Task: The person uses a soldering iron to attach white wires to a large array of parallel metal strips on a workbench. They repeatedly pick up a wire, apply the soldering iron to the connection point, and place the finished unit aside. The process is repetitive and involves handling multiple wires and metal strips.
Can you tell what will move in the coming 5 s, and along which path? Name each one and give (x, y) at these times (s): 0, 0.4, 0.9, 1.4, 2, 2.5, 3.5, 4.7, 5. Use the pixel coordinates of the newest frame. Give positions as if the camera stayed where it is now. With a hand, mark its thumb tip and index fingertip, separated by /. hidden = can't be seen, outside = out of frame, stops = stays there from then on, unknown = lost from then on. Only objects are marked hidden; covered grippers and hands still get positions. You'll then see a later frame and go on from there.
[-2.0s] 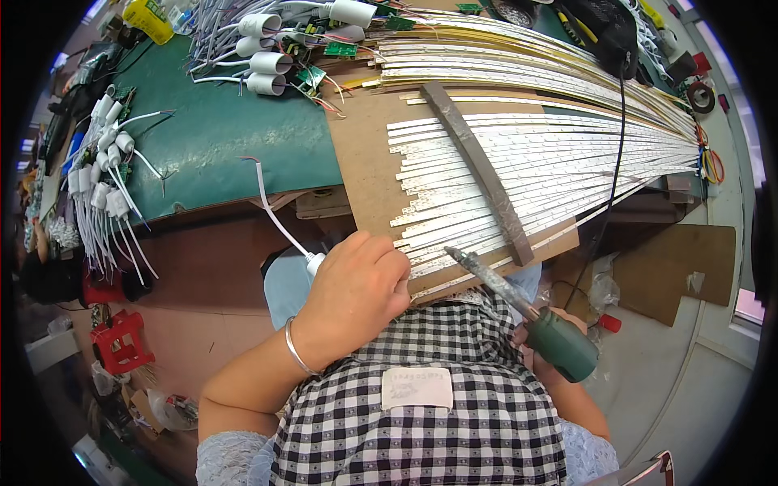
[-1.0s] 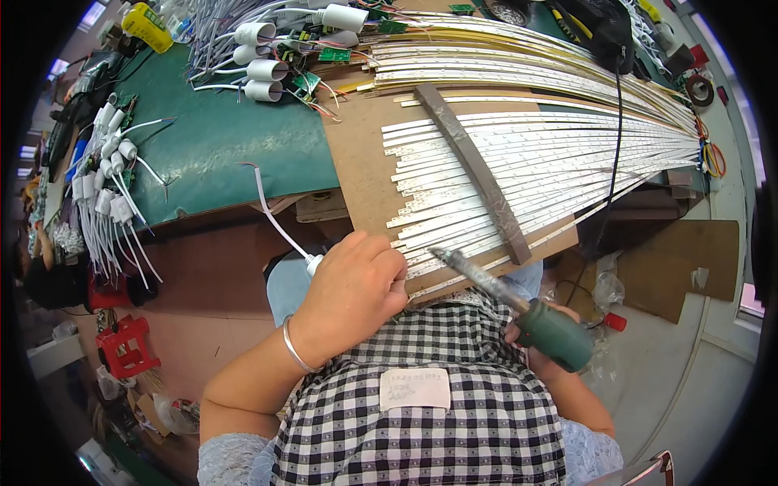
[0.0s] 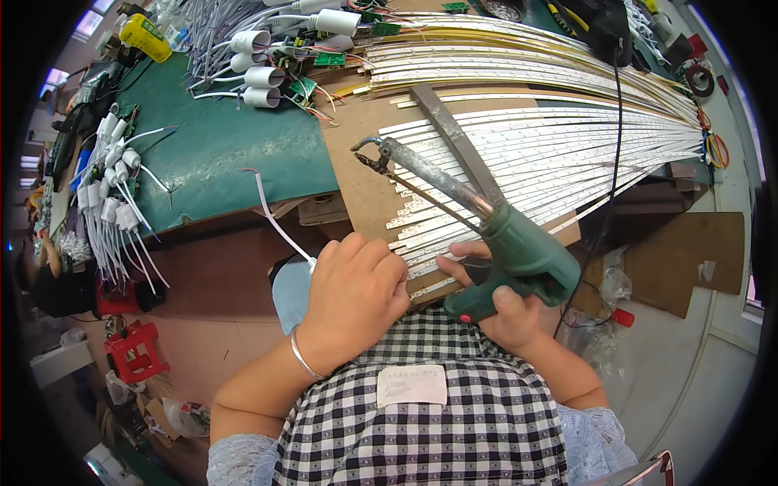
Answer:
green soldering gun: (517, 247) (522, 242) (523, 232) (528, 230) (512, 228) (520, 229) (618, 245) (662, 203) (658, 254)
white socket with cable and green circuit board: (314, 266) (313, 266) (329, 275) (329, 275) (338, 271) (322, 267) hidden hidden hidden
white socket with cable and green circuit board: hidden hidden hidden (353, 343) (361, 311) (352, 287) hidden hidden hidden
left hand: (393, 282)/(395, 281) (393, 283)/(393, 283) (359, 339)/(358, 310) (374, 353)/(363, 335) (373, 311)/(365, 273) (343, 285)/(358, 258) (353, 230)/(333, 183) unknown
right hand: (498, 290)/(475, 228) (503, 284)/(482, 226) (506, 273)/(483, 222) (508, 271)/(495, 216) (496, 272)/(477, 215) (502, 275)/(480, 218) (594, 258)/(607, 221) (633, 272)/(639, 229) (637, 274)/(641, 237)

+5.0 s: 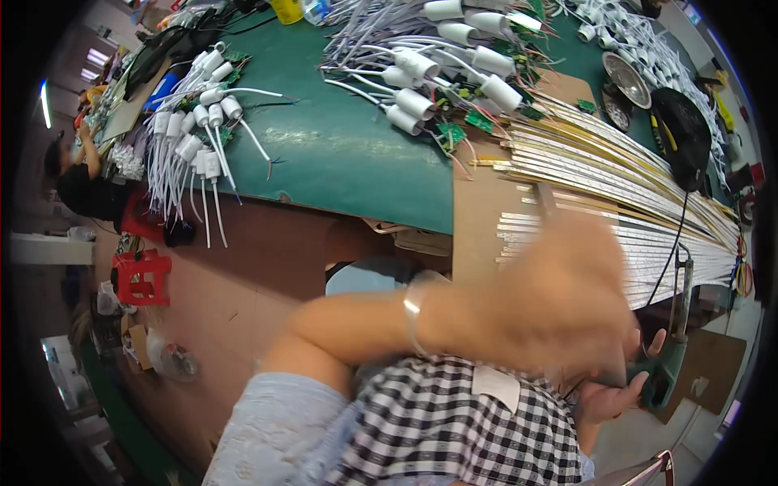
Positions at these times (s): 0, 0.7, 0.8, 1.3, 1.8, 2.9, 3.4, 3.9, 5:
green soldering gun: (666, 358) (659, 347) (657, 345) (649, 350) (600, 368) (562, 399) (555, 400) (548, 398) (505, 290)
left hand: (603, 360)/(629, 322) (468, 101)/(480, 100) (475, 69)/(486, 66) (457, 146)/(473, 148) (458, 306)/(461, 303) (455, 311)/(454, 306) (446, 319)/(456, 316) (445, 318)/(454, 319) (461, 337)/(456, 329)
right hand: (646, 370)/(657, 341) (641, 361)/(652, 328) (639, 363)/(651, 330) (633, 363)/(643, 327) (575, 389)/(565, 346) (540, 403)/(541, 380) (535, 405)/(535, 382) (531, 401)/(530, 379) (467, 338)/(476, 311)

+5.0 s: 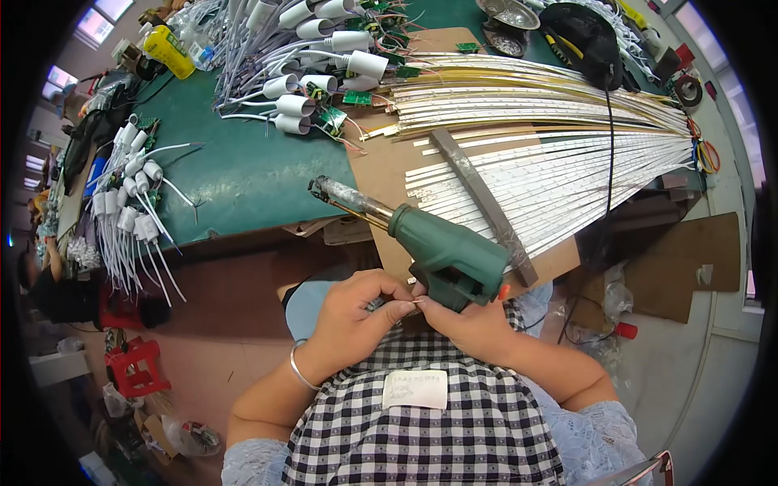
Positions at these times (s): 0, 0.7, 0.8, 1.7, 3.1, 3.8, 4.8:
green soldering gun: (438, 247) (440, 254) (440, 255) (546, 343) (535, 345) (529, 344) (568, 274)
left hand: (409, 308)/(402, 302) (408, 310)/(399, 287) (407, 312)/(402, 300) (396, 298)/(403, 291) stops
right hand: (416, 307)/(417, 278) (420, 304)/(422, 279) (421, 307)/(418, 283) (519, 350)/(511, 330) (515, 361)/(511, 330) (509, 361)/(502, 337) (540, 313)/(531, 261)

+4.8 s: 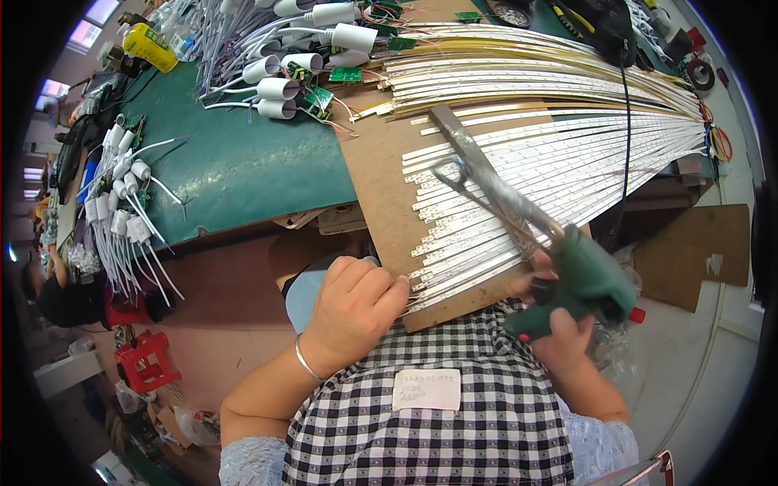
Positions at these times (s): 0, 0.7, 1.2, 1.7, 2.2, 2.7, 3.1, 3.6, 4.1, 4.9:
green soldering gun: (583, 270) (510, 225) (501, 227) (499, 228) (503, 228) (553, 343) (538, 341) (574, 318) (578, 313) (546, 336)
left hand: (396, 296)/(403, 283) (392, 292)/(401, 277) (379, 286)/(373, 274) (393, 288)/(389, 283) (396, 282)/(393, 277) stops
right hand: (552, 313)/(544, 252) (489, 279)/(473, 212) (476, 285)/(465, 218) (473, 284)/(462, 220) (482, 279)/(465, 219) (535, 342)/(527, 313) (526, 341)/(514, 318) (542, 329)/(536, 319) (552, 336)/(536, 291) (529, 343)/(522, 312)

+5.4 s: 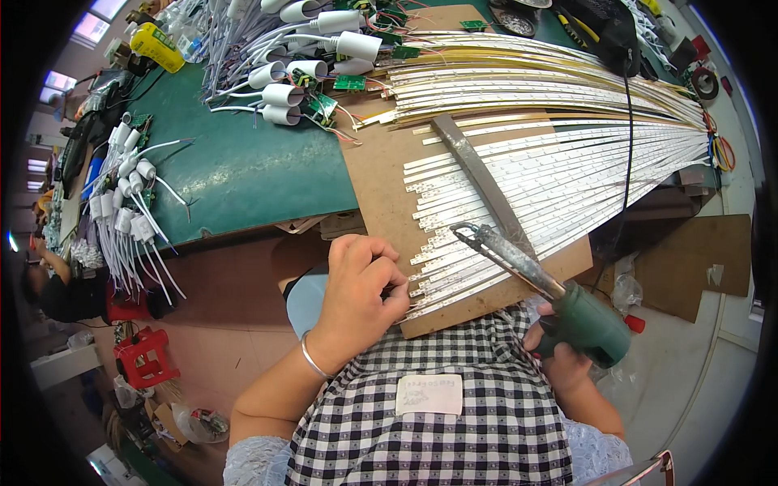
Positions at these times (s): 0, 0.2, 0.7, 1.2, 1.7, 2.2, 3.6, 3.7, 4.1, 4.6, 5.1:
green soldering gun: (583, 320) (582, 319) (581, 314) (551, 335) (579, 310) (585, 316) (571, 319) (568, 323) (561, 329) (583, 309) (463, 242)
white socket with cable and green circuit board: (281, 114) (281, 114) (281, 114) (281, 114) (281, 114) (276, 113) (325, 242) (324, 248) (324, 251) (332, 253) (335, 265)
left hand: (396, 287)/(394, 283) (393, 284)/(392, 280) (391, 276)/(389, 272) (394, 278)/(389, 274) (332, 182)/(328, 176) (349, 136)/(350, 124) (391, 305)/(388, 303) (393, 307)/(391, 306) (398, 299)/(395, 299) (400, 307)/(397, 299) (412, 312)/(405, 306)
right hand: (556, 347)/(541, 303) (553, 347)/(539, 302) (552, 344)/(539, 298) (522, 352)/(520, 327) (549, 341)/(544, 297) (557, 343)/(550, 299) (541, 350)/(533, 303) (538, 353)/(532, 304) (533, 361)/(531, 312) (545, 344)/(536, 298) (425, 308)/(422, 285)

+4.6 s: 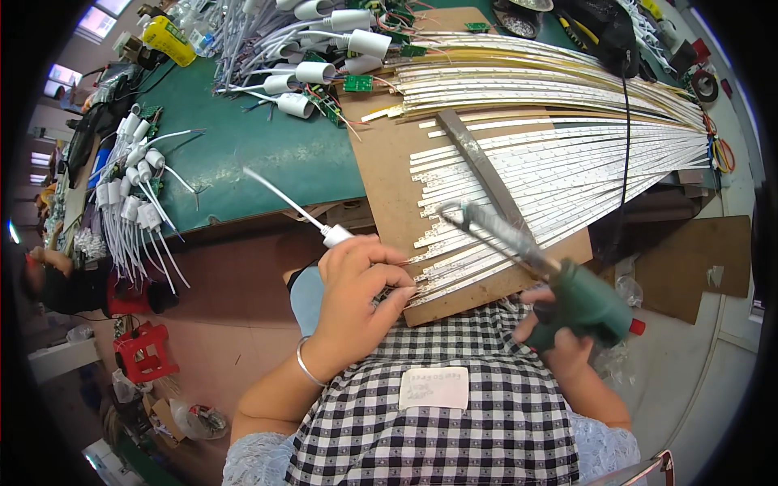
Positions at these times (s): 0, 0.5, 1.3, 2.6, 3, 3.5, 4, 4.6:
green soldering gun: (583, 299) (466, 229) (479, 248) (560, 344) (541, 346) (536, 340) (537, 343) (535, 349)
white socket with cable and green circuit board: (339, 238) (343, 248) (342, 258) (327, 260) stops
left hand: (404, 294)/(401, 286) (416, 296)/(409, 290) (424, 302)/(423, 295) (401, 288)/(397, 284) stops
right hand: (546, 333)/(537, 289) (428, 293)/(426, 270) (437, 299)/(438, 276) (535, 353)/(527, 327) (524, 353)/(517, 323) (524, 351)/(517, 323) (524, 351)/(516, 327) (516, 352)/(513, 329)

